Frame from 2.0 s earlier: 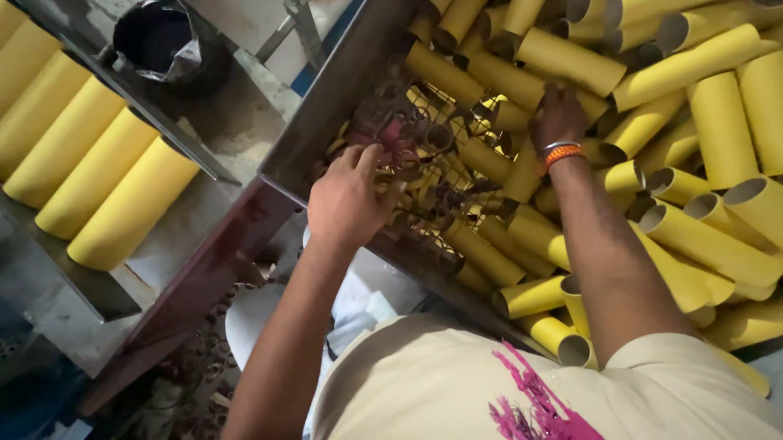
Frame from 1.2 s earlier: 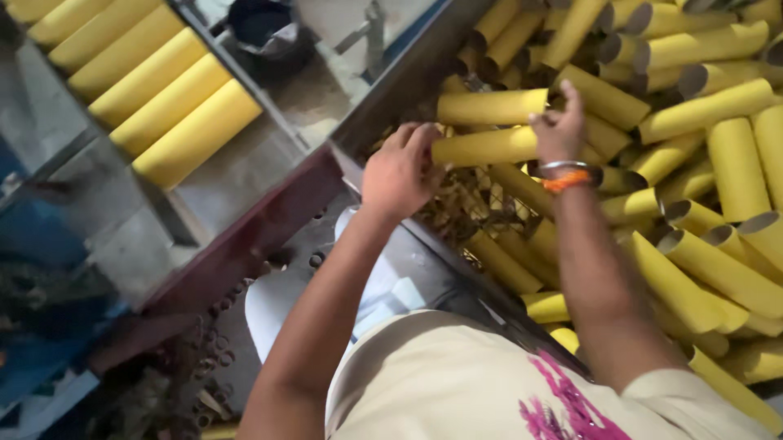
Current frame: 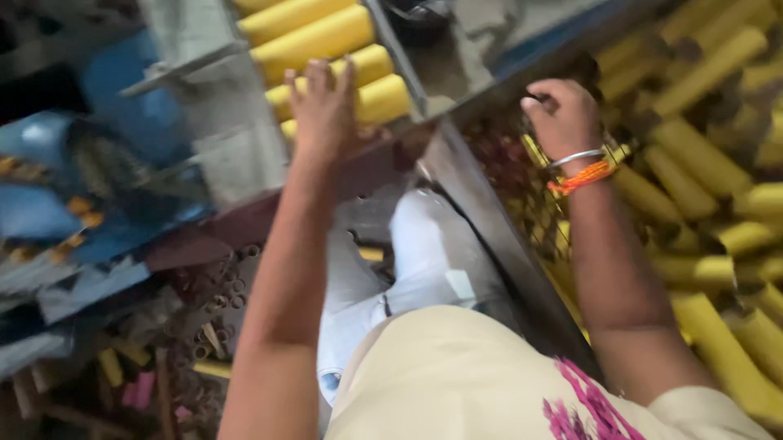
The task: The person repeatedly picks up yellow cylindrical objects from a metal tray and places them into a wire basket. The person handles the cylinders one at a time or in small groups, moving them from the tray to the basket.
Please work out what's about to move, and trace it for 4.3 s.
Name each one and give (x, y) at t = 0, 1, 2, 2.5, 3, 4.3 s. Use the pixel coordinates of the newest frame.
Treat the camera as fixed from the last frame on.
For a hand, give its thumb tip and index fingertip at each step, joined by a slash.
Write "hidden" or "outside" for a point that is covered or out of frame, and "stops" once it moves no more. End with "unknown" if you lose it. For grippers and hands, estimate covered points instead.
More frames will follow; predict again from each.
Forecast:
pair of yellow cardboard tubes: (349, 92) (307, 51) (307, 51) (307, 51) (307, 51) hidden
pair of yellow cardboard tubes: hidden (549, 146) (481, 82) (340, 100) (315, 103) (289, 40)
left hand: (384, 136)/(345, 59) (543, 185)/(534, 158) (461, 172)/(427, 98) (380, 141)/(343, 55) (437, 144)/(421, 85) (518, 210)/(525, 166)
right hand: (529, 106)/(535, 95) (578, 188)/(580, 183) (554, 58)/(570, 26) (377, 67)/(382, 54) (589, 181)/(592, 175) (626, 165)/(622, 160)

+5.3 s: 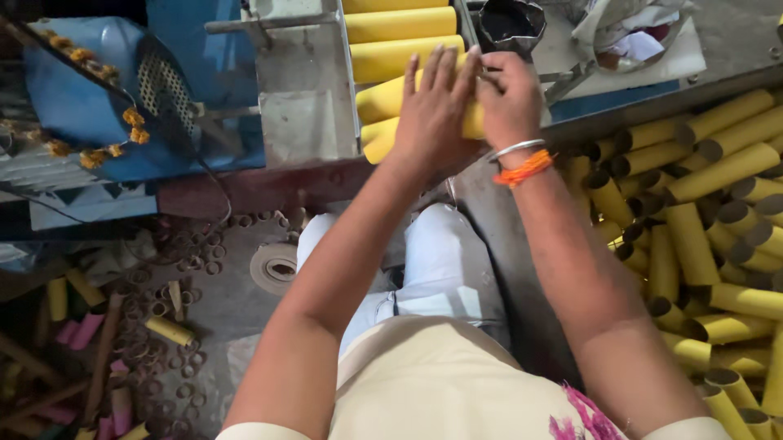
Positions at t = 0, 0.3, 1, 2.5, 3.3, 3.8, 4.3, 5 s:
pair of yellow cardboard tubes: (414, 114) (418, 102) (414, 58) stops
pair of yellow cardboard tubes: hidden hidden (598, 233) (662, 169) (420, 114) (413, 61) stops
left hand: (486, 146)/(471, 47) (444, 151)/(444, 69) (587, 245)/(594, 211) (555, 186)/(539, 114) (455, 157)/(452, 73) (581, 254)/(594, 216) (580, 244)/(590, 212) (596, 237)/(596, 213)
right hand: (482, 78)/(484, 61) (566, 122)/(574, 113) (552, 264)/(591, 238) (745, 183)/(753, 174) (589, 173)/(588, 159) (567, 268)/(599, 256) (558, 262)/(601, 251) (566, 319)/(578, 286)

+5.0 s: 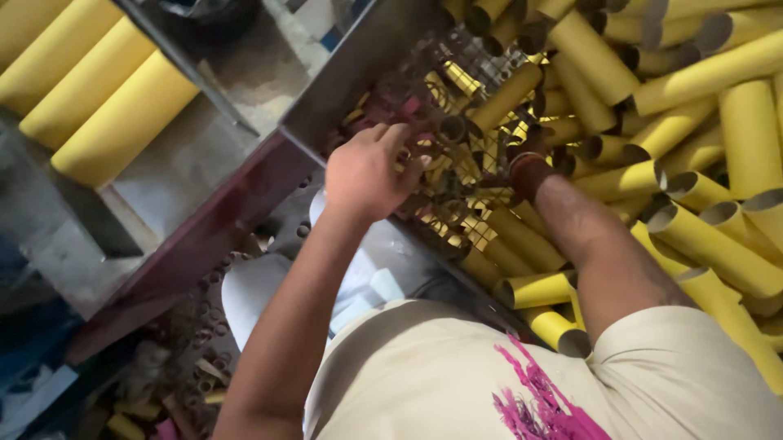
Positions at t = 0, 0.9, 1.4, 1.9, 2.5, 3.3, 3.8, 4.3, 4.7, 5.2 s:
yellow cardboard tube: hidden (268, 85) (185, 127) (48, 43) stops
yellow cardboard tube: hidden (322, 152) (257, 107) (203, 159) (119, 102) stops
pair of yellow cardboard tubes: hidden hidden hidden hidden hidden hidden (442, 66) (453, 64) (167, 118) (177, 126)
left hand: (424, 162)/(410, 135) (305, 156)/(231, 78) (171, 142)/(130, 102) (233, 174)/(184, 124) (344, 162)/(325, 124) (423, 159)/(406, 121) (426, 160)/(412, 138) (419, 177)/(372, 84) (227, 166)/(110, 78) (229, 164)/(140, 99)
right hand: (517, 203)/(516, 160) (309, 125)/(288, 27) (265, 78)/(265, 16) (305, 87)/(308, 48) (487, 146)/(495, 128) (490, 129)/(497, 102) (452, 107)/(461, 81) (557, 26)/outside (170, 79)/(161, 67) (489, 79)/(490, 68)

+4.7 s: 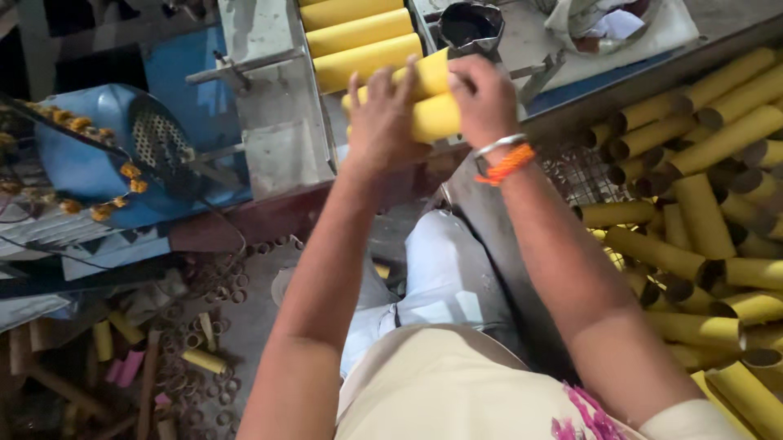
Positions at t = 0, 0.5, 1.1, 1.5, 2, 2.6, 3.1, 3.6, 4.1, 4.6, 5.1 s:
pair of yellow cardboard tubes: (404, 100) (396, 108) (362, 42) (362, 42) (362, 42) (362, 42) (362, 42) (362, 42) (362, 42) (362, 42) hidden
pair of yellow cardboard tubes: hidden hidden hidden hidden hidden (614, 232) (633, 215) (621, 109) (383, 96) (360, 33) (360, 33)
left hand: (427, 153)/(411, 57) (420, 153)/(405, 78) (574, 218)/(578, 187) (576, 222)/(578, 191) (575, 217)/(572, 199) (569, 218)/(560, 201) (568, 211)/(557, 196) (561, 172)/(540, 57) (388, 146)/(372, 60) (530, 157)/(532, 105) (564, 200)/(566, 170)
right hand: (452, 78)/(451, 68) (632, 197)/(634, 190) (625, 240)/(638, 224) (584, 234)/(568, 223) (572, 230)/(574, 211) (538, 251)/(557, 217) (600, 231)/(603, 226) (702, 116)/(701, 109) (486, 91)/(477, 67) (613, 245)/(628, 233) (556, 229)/(552, 220)

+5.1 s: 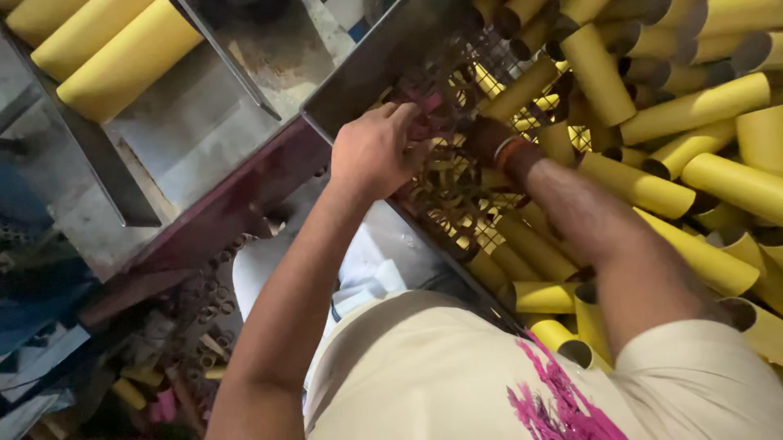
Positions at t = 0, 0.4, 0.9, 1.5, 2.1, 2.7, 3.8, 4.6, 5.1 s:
pair of yellow cardboard tubes: (520, 156) (536, 165) (357, 90) (185, 116) (106, 66) stops
pair of yellow cardboard tubes: hidden hidden hidden hidden hidden (530, 149) (179, 117) (126, 78) (126, 78)
left hand: (427, 149)/(417, 113) (416, 135)/(411, 111) (365, 168)/(263, 65) (237, 151)/(162, 73) (411, 153)/(393, 88) (421, 156)/(411, 137) (226, 161)/(130, 74) (441, 175)/(433, 107) (442, 176)/(437, 142)
right hand: (479, 146)/(474, 138) (498, 159)/(482, 145) (458, 46)/(458, 25) (249, 74)/(235, 47) (538, 147)/(552, 137) (475, 144)/(463, 121) (184, 81)/(188, 75) (555, 136)/(562, 119) (520, 98)/(508, 78)

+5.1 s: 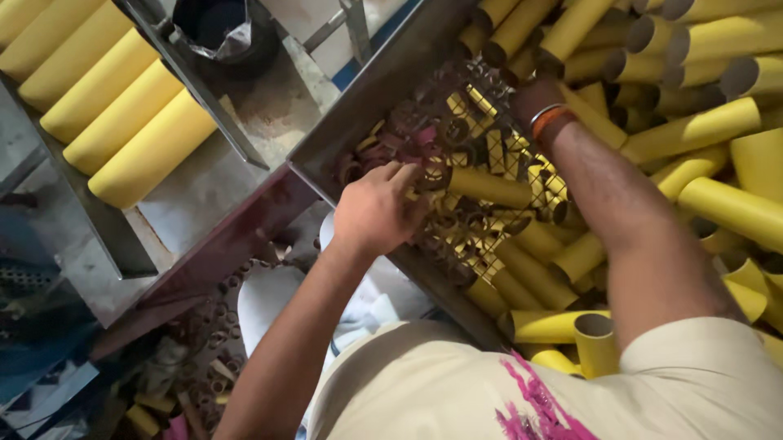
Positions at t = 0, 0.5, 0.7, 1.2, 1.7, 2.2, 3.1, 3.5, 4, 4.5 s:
pair of yellow cardboard tubes: hidden hidden (461, 190) (206, 143) (190, 187) (120, 130) stops
pair of yellow cardboard tubes: hidden hidden hidden hidden hidden hidden (545, 172) (358, 115) (102, 232) (119, 201)
left hand: (427, 198)/(421, 166) (432, 192)/(425, 166) (413, 191)/(393, 140) (257, 197)/(138, 117) (274, 186)/(192, 125) (443, 224)/(446, 171) (437, 212)/(433, 178) (377, 212)/(289, 128) (235, 204)/(134, 135) (375, 206)/(336, 140)
right hand: (512, 108)/(500, 89) (457, 169)/(440, 150) (477, 150)/(479, 139) (204, 118)/(179, 96) (438, 155)/(442, 145) (565, 100)/(599, 65) (599, 138)/(601, 137) (521, 42)/(517, 32) (178, 138)/(184, 133) (533, 194)/(543, 184)

